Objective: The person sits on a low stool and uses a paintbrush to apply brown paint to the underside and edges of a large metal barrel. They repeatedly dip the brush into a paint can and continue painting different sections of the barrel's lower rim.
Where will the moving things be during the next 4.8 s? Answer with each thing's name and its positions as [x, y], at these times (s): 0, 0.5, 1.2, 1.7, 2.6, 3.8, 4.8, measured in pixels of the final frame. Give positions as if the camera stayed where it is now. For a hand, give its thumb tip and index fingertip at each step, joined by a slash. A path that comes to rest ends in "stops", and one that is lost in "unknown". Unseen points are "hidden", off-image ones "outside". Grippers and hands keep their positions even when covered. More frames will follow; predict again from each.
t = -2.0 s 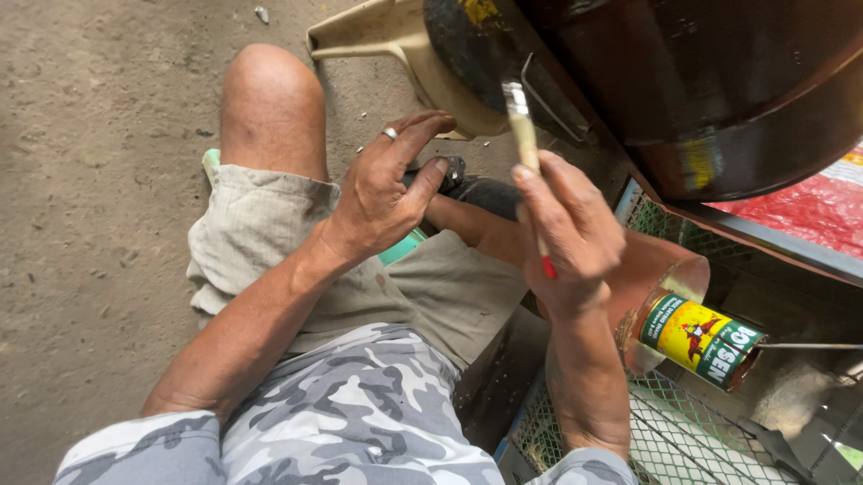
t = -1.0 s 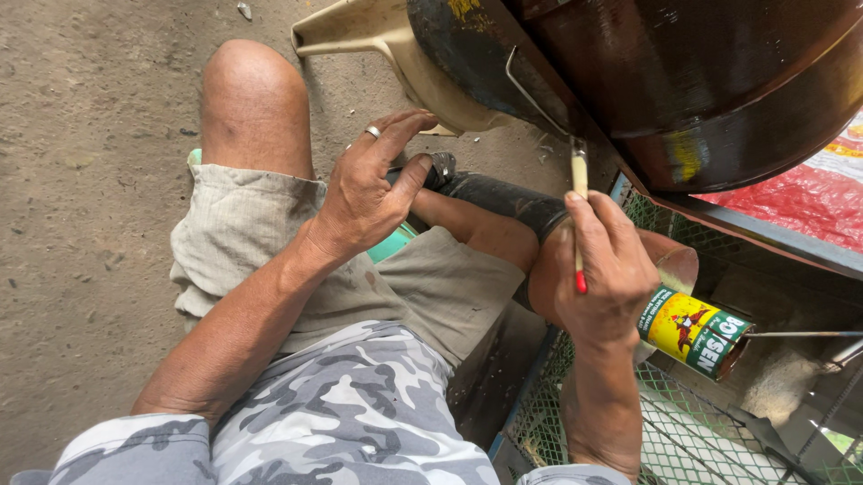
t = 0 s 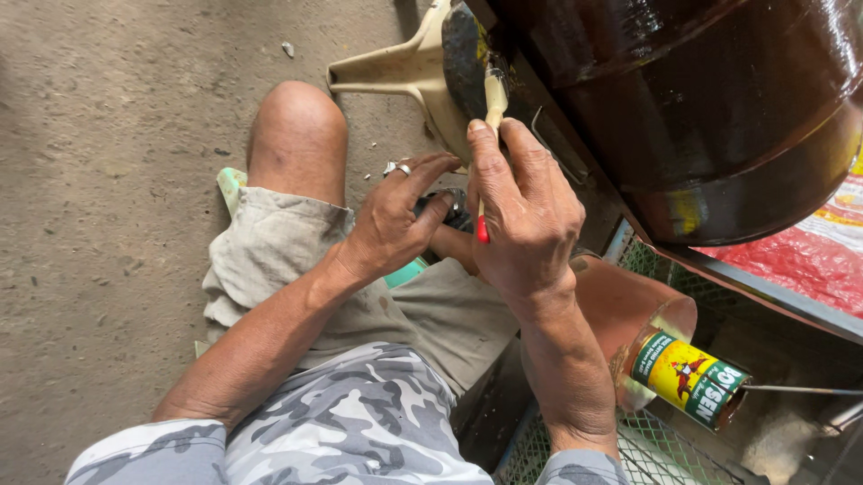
paintbrush with cream handle and red tip: [492, 121] [425, 67] [438, 85] [420, 50] [439, 77] [540, 159] [478, 102]
left hand: [447, 199]/[454, 158] [446, 205]/[447, 164] [446, 193]/[453, 157] [447, 206]/[446, 173] [442, 199]/[446, 157] outside outside
right hand: [474, 167]/[480, 121] [409, 126]/[405, 73] [430, 143]/[421, 96] [407, 100]/[396, 52] [430, 122]/[429, 73] [534, 192]/[527, 157] [481, 151]/[465, 113]

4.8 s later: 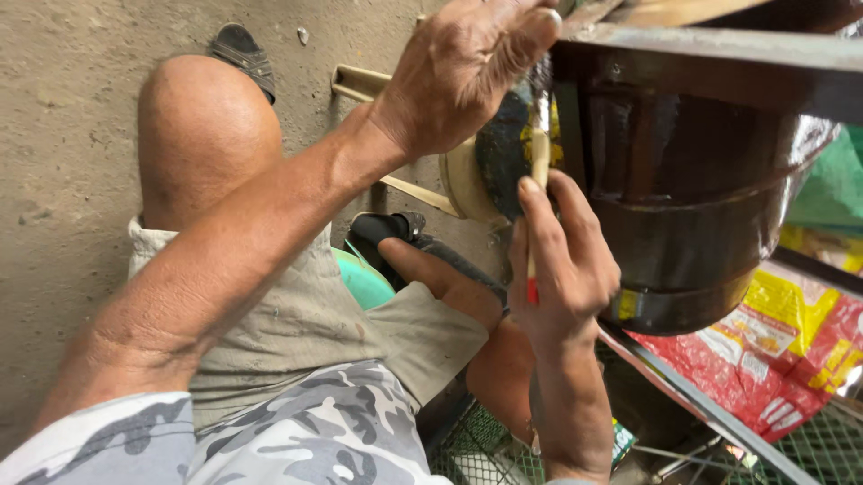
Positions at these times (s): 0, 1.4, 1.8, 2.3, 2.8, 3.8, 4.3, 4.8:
paintbrush with cream handle and red tip: [541, 159] [573, 228] [605, 267] [602, 271] [595, 242] [570, 252] [593, 240] [583, 212]
left hand: [535, 39]/[547, 26] [467, 99]/[478, 102] [458, 68]/[482, 89] [492, 42]/[536, 121] [477, 65]/[501, 54] [548, 127]/[572, 84] [547, 113]/[584, 74] [541, 79]/[589, 52]
right hand: [528, 202]/[531, 169] [559, 259]/[576, 236] [585, 297]/[603, 277] [592, 300]/[609, 280] [581, 282]/[600, 257] [573, 298]/[588, 267] [590, 280]/[603, 251] [574, 250]/[586, 227]

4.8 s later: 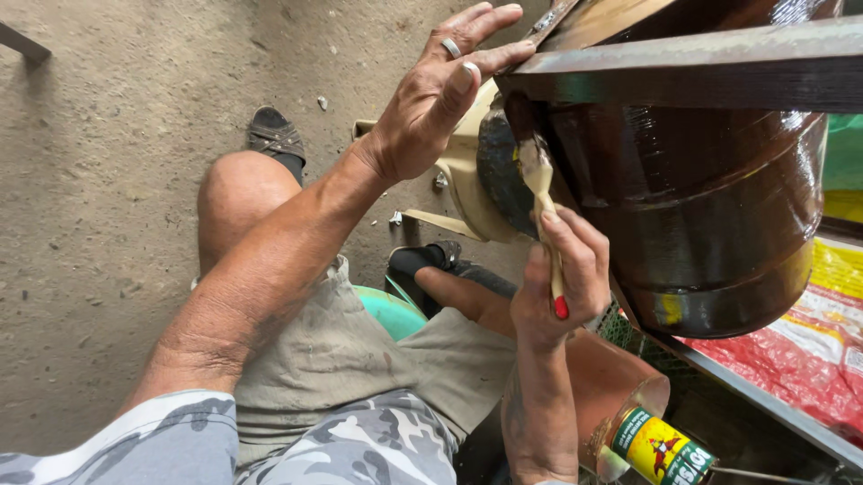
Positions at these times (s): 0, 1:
paintbrush with cream handle and red tip: [542, 202] [508, 198]
left hand: [470, 83]/[526, 53] [457, 53]/[527, 49]
right hand: [538, 240]/[548, 216] [507, 231]/[511, 209]

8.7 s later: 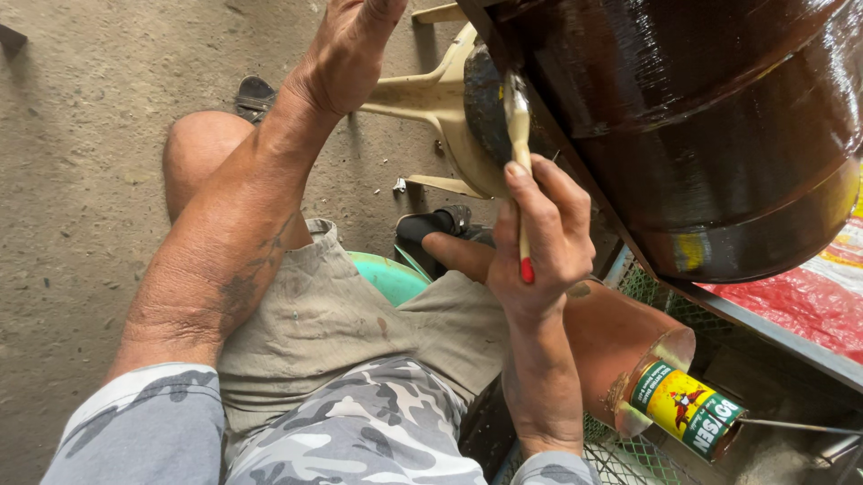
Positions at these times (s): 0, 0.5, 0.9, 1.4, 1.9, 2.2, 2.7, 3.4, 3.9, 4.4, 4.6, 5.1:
paintbrush with cream handle and red tip: [520, 151] [491, 122] [524, 167] [554, 188] [612, 248] [641, 278] [657, 299] [657, 308] [647, 292] [639, 301] [640, 281] [660, 325]
right hand: [508, 192]/[516, 166] [433, 208]/[487, 149] [509, 200]/[514, 177] [523, 230]/[556, 206] [590, 275]/[614, 265] [620, 302]/[641, 294] [636, 319]/[653, 311] [629, 319]/[652, 311] [618, 305]/[646, 301] [614, 308]/[640, 305] [607, 296]/[634, 292] [642, 343]/[656, 332]

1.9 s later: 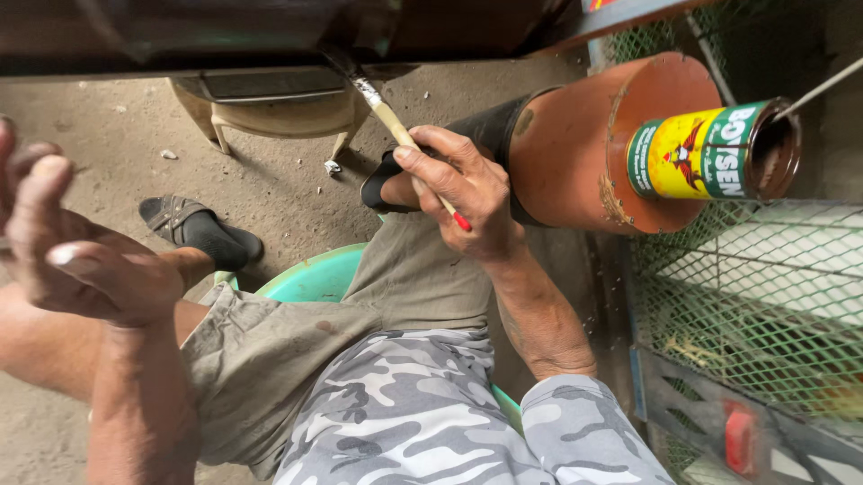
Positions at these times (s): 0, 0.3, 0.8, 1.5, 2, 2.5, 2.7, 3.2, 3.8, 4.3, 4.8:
paintbrush with cream handle and red tip: [396, 129] [484, 119] [543, 115] [557, 122] [526, 118] [534, 130] [516, 109] [590, 131] [552, 119] [517, 121] [514, 110]
left hand: [73, 264]/[63, 174] [258, 223]/[261, 143] [421, 178]/[414, 109] [468, 157]/[459, 87] [514, 106]/[528, 42] [521, 97]/[538, 32] [513, 105]/[535, 44] [477, 111]/[483, 48] [471, 130]/[474, 75] [456, 135]/[458, 81] [421, 143]/[432, 86]
right hand: [414, 169]/[402, 149] [492, 158]/[489, 138] [542, 154]/[546, 133] [536, 159]/[549, 133] [510, 156]/[527, 131] [516, 158]/[533, 136] [498, 153]/[512, 129] [584, 166]/[594, 142] [559, 163]/[561, 138] [540, 159]/[537, 134] [539, 152]/[539, 123]

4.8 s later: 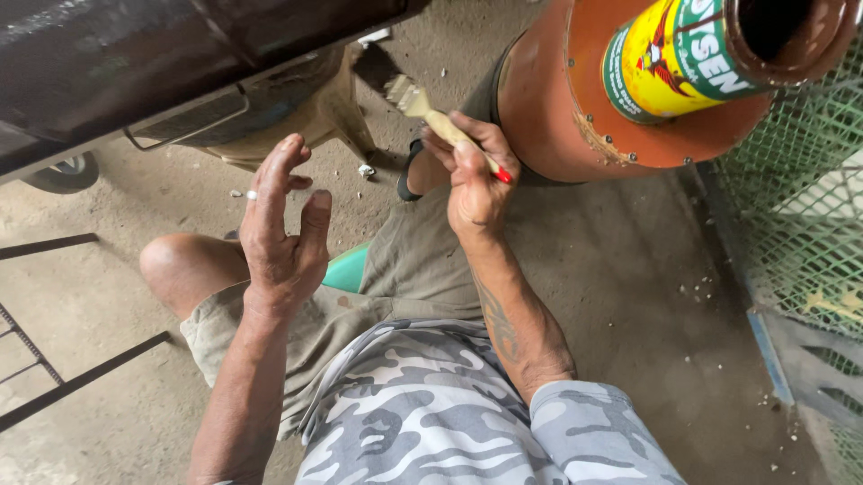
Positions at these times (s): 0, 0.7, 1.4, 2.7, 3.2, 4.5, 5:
paintbrush with cream handle and red tip: [433, 117] [390, 129] [421, 119] outside [859, 71] [804, 99] [791, 96]
left hand: [321, 193]/[294, 146] [301, 225]/[263, 188] [301, 236]/[268, 200] [309, 181]/[286, 146] [566, 165]/[585, 101] [631, 154]/[667, 93] [633, 159]/[672, 94]
right hand: [475, 148]/[469, 117] [434, 157]/[427, 128] [442, 147]/[441, 123] outside [850, 111]/outside [778, 159]/[797, 106] [735, 184]/[816, 112]

